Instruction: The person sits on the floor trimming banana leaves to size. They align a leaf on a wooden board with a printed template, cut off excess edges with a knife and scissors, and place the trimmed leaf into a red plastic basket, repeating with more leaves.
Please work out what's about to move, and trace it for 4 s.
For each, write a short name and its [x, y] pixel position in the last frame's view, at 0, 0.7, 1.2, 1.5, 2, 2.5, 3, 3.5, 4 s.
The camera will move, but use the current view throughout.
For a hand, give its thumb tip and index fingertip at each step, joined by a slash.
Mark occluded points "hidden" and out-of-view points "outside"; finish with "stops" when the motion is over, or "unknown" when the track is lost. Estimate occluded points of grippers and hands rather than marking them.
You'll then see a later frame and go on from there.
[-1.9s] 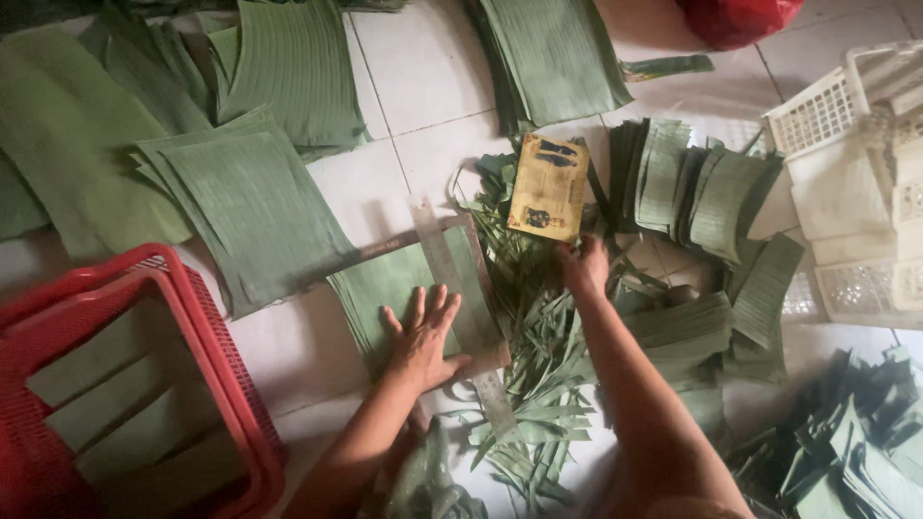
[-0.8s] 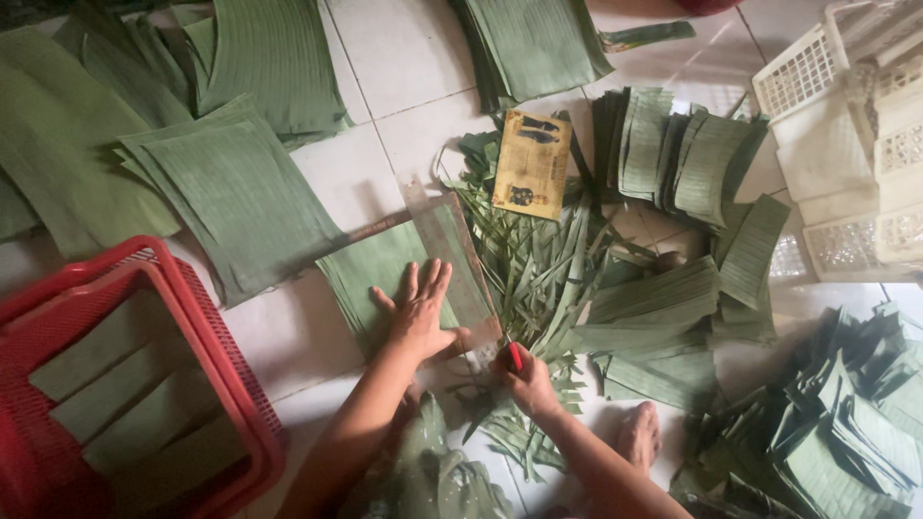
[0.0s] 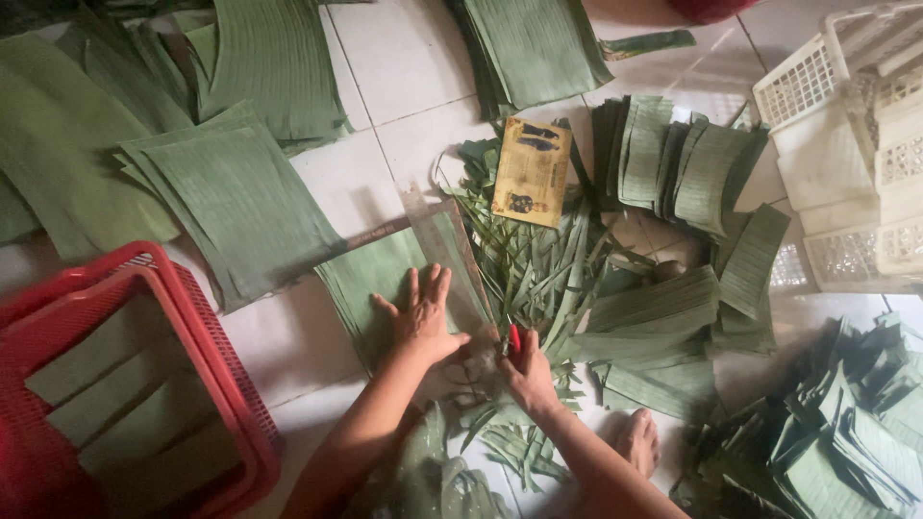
red-handled knife: [513, 339] [506, 346] [505, 346] [505, 345] [496, 281] [458, 244] [458, 243] [471, 288] [506, 369]
left hand: [468, 340]/[443, 269] [470, 342]/[444, 267] [457, 342]/[447, 268] [459, 342]/[447, 268] [449, 336]/[447, 270] [460, 337]/[447, 272] [461, 340]/[449, 273] [447, 313]/[448, 259] [461, 337]/[448, 265]
right hand: [501, 360]/[518, 341] [491, 360]/[503, 358] [491, 360]/[502, 357] [492, 360]/[501, 357] [490, 300]/[500, 294] [455, 261]/[470, 260] [450, 262]/[460, 255] [471, 306]/[480, 297] [509, 391]/[516, 379]

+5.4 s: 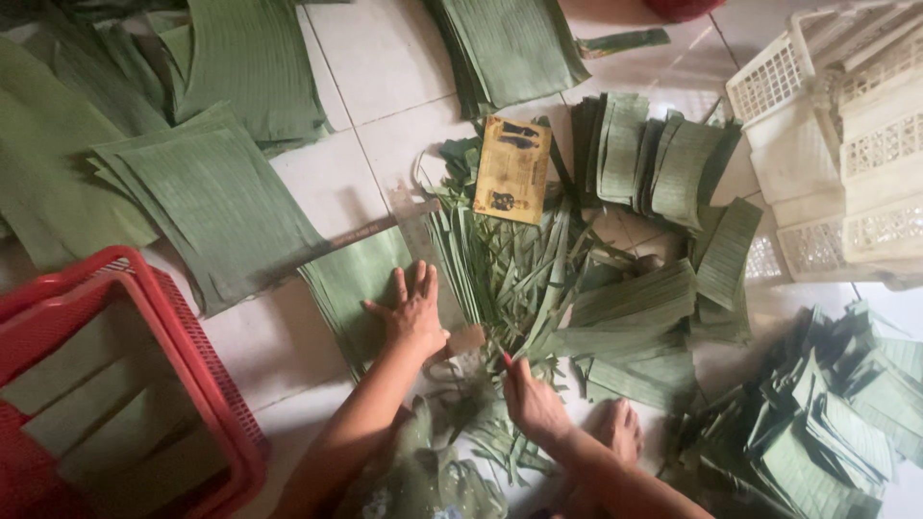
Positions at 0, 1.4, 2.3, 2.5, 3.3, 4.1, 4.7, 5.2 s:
red-handled knife: [506, 359] [458, 268] [484, 308] [484, 297] [456, 254] [446, 208] [520, 117] hidden
metal ruler: [444, 294] [446, 291] [443, 287] [443, 287] [443, 285] [448, 285] [463, 294] [470, 303]
right hand: [501, 377]/[509, 362] [467, 280]/[475, 272] [484, 321]/[498, 316] [482, 311]/[496, 307] [458, 268]/[467, 260] [446, 233]/[451, 199] [500, 148]/[517, 105] [745, 274]/[728, 256]

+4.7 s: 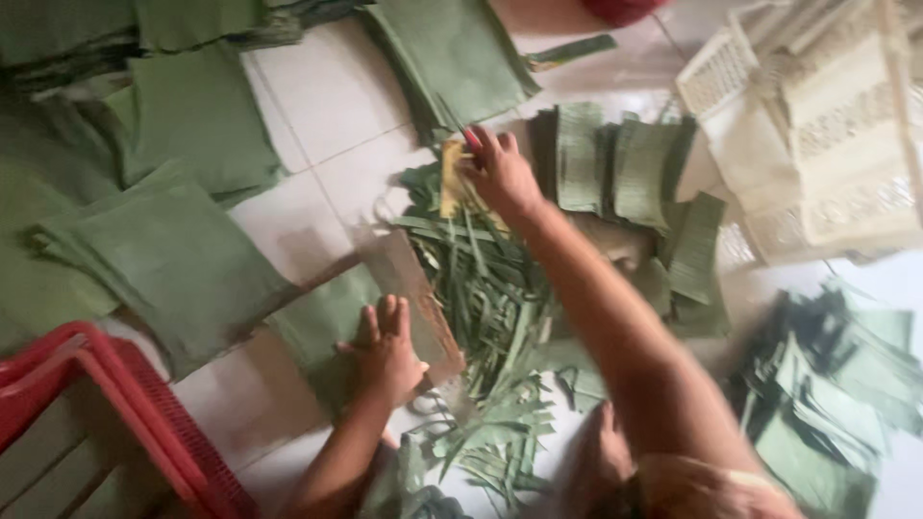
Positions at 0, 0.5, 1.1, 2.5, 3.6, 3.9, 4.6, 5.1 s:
red-handled knife: [472, 140] hidden hidden hidden hidden [485, 250] [511, 292] [610, 267]
cylindrical sharpening stone: hidden hidden hidden [392, 256] [392, 274] [406, 283] [454, 288] [590, 242]
left hand: [424, 367]/[401, 300] [418, 367]/[394, 298] [416, 366]/[393, 299] [354, 259]/[408, 263] [359, 267]/[403, 272] [371, 278]/[412, 279] [436, 291]/[441, 267] [396, 352]/[388, 317]
right hand: [455, 173]/[467, 129] [713, 270]/[695, 254] [615, 266]/[629, 272] [471, 298]/[412, 256] [467, 333]/[424, 294] [484, 285]/[481, 279] [492, 263]/[488, 279] [582, 278]/[593, 262]

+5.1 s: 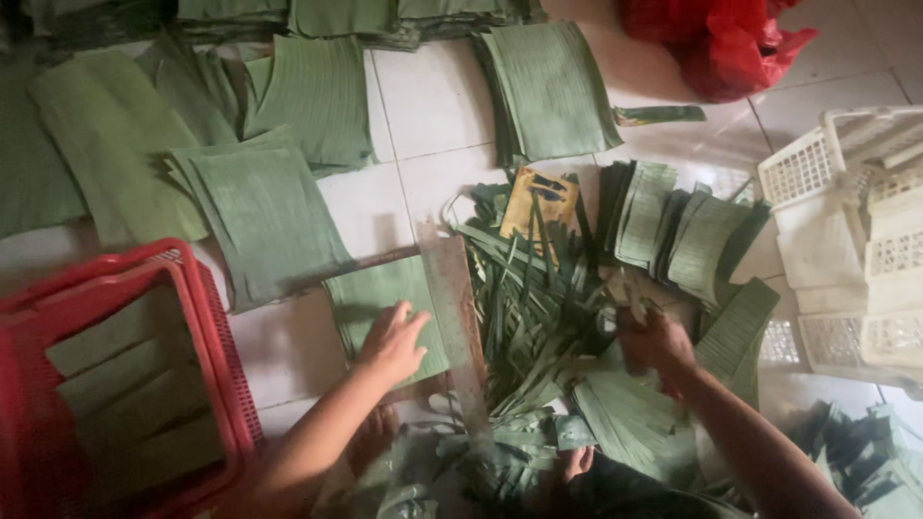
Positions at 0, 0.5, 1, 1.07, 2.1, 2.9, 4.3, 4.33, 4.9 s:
red-handled knife: [649, 329] [584, 301] [494, 372] [494, 379] [478, 386] [503, 370] [528, 377] [528, 376] [475, 315]
metal ruler: [453, 332] [453, 332] [455, 331] [456, 328] [411, 359] stops
cylindrical sharpening stone: [635, 300] [639, 323] [645, 350] stops
left hand: [426, 351]/[428, 317] [408, 365]/[417, 322] [411, 365]/[415, 318] [412, 364]/[411, 317] [422, 383]/[410, 310] [420, 387]/[429, 320] [420, 387]/[413, 310] [420, 387]/[408, 306] [416, 385]/[403, 306]
right hand: [618, 332]/[633, 319] [586, 318]/[592, 318] [483, 381]/[486, 370] [484, 387]/[488, 379] [463, 385]/[469, 389] [473, 346]/[475, 344] [525, 360]/[527, 359] [523, 361]/[526, 360] [469, 333]/[479, 319]

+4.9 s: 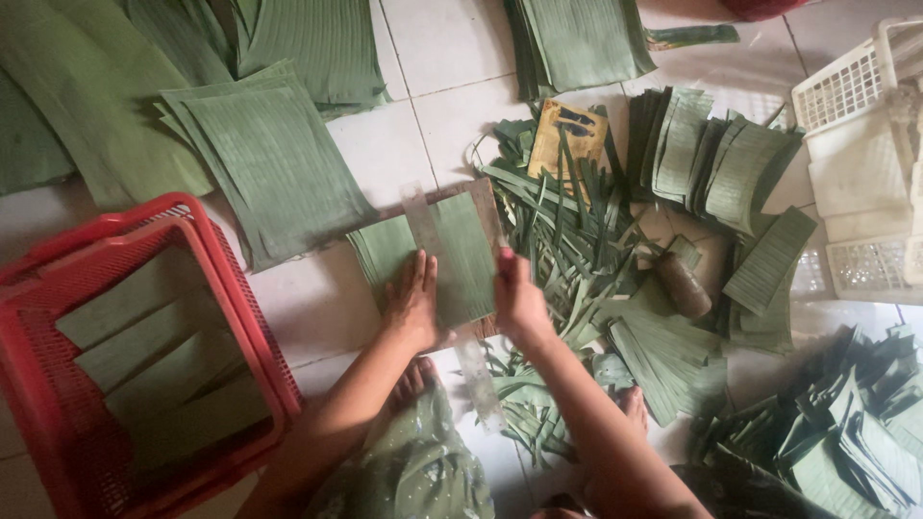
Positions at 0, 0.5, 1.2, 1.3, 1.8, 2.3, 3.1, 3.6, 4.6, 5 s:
red-handled knife: [505, 259] [448, 242] [452, 262] [459, 279] [481, 347] [490, 356] [452, 250] [449, 236] [506, 372] [522, 430]
left hand: [448, 334]/[429, 255] [452, 337]/[431, 257] [448, 333]/[432, 262] [440, 312]/[433, 252] [451, 331]/[432, 255] [453, 331]/[433, 255] [454, 334]/[437, 260] [455, 335]/[436, 259] [455, 331]/[433, 256] [445, 330]/[433, 255]
right hand: [500, 279]/[509, 264] [448, 265]/[459, 259] [446, 281]/[461, 269] [457, 301]/[470, 289] [480, 359]/[489, 341] [485, 374]/[496, 364] [446, 269]/[462, 263] [440, 255]/[459, 247] [505, 397]/[512, 380] [508, 305]/[527, 314]

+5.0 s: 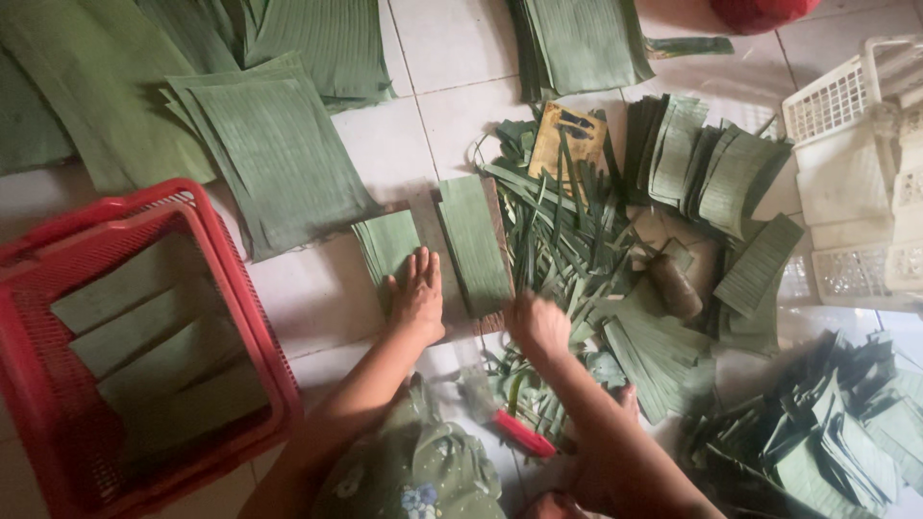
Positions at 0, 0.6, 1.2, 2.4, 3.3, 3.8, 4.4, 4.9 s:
metal ruler: [453, 300] [453, 301] [451, 294] [386, 313] [386, 313] [386, 313] [449, 303] [525, 236]
narrow stack of banana leaves: [475, 247] [471, 253] [468, 254] [406, 217] [126, 274] [130, 276] [118, 277] [118, 277]
left hand: [441, 326]/[432, 251] [434, 322]/[431, 253] [449, 333]/[429, 255] [410, 228]/[412, 215] [119, 263]/[128, 265] [132, 248]/[103, 287] [423, 292]/[428, 266] [412, 311]/[425, 280]
right hand: [504, 303]/[523, 313] [468, 279]/[499, 254] [465, 262]/[476, 247] [437, 224]/[433, 192] [435, 229]/[436, 201] [467, 244]/[467, 218] [465, 367]/[489, 324] [517, 296]/[541, 270]

